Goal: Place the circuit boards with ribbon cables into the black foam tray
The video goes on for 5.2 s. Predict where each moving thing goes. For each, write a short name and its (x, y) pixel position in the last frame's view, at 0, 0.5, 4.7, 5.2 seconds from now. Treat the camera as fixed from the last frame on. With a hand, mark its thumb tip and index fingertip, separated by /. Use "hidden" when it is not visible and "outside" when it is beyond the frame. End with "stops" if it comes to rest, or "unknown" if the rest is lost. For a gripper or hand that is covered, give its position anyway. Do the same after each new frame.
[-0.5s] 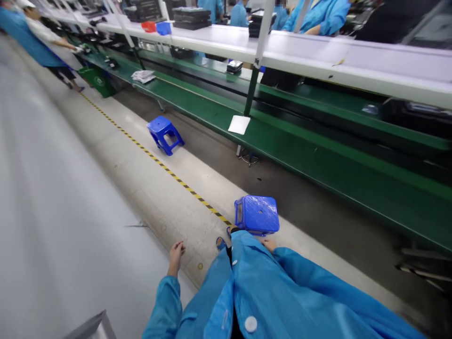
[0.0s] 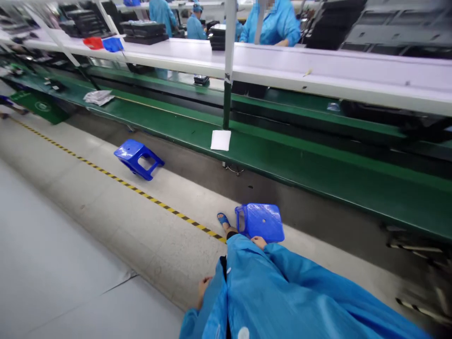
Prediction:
left hand: (214, 273)/(213, 277) (200, 194)/(200, 198) unknown
right hand: (246, 232)/(247, 235) (230, 183)/(232, 185) (90, 209)/(87, 208) (57, 195)/(54, 196)

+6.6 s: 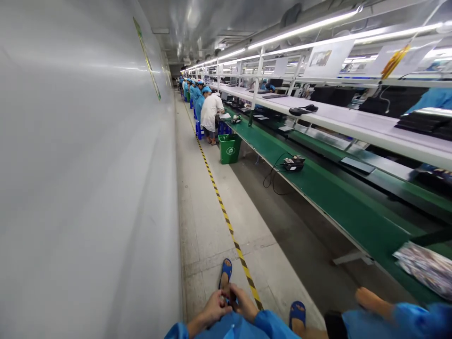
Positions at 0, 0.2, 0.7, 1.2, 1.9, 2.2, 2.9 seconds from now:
left hand: (235, 311)/(227, 300) (223, 261)/(219, 258) (220, 211)/(218, 209) (215, 180)/(216, 180) (223, 158)/(224, 159) (225, 155)/(227, 157) (226, 146)/(227, 146)

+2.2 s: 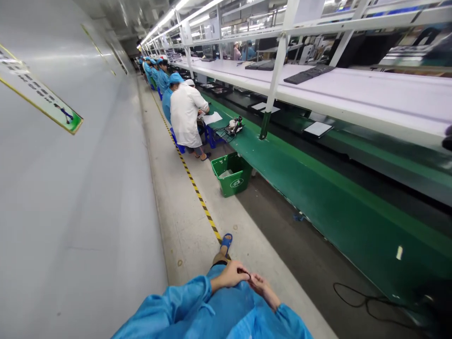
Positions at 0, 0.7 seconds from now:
left hand: (246, 277)/(250, 275) (236, 227)/(238, 228)
right hand: (251, 273)/(250, 280) (235, 224)/(237, 230)

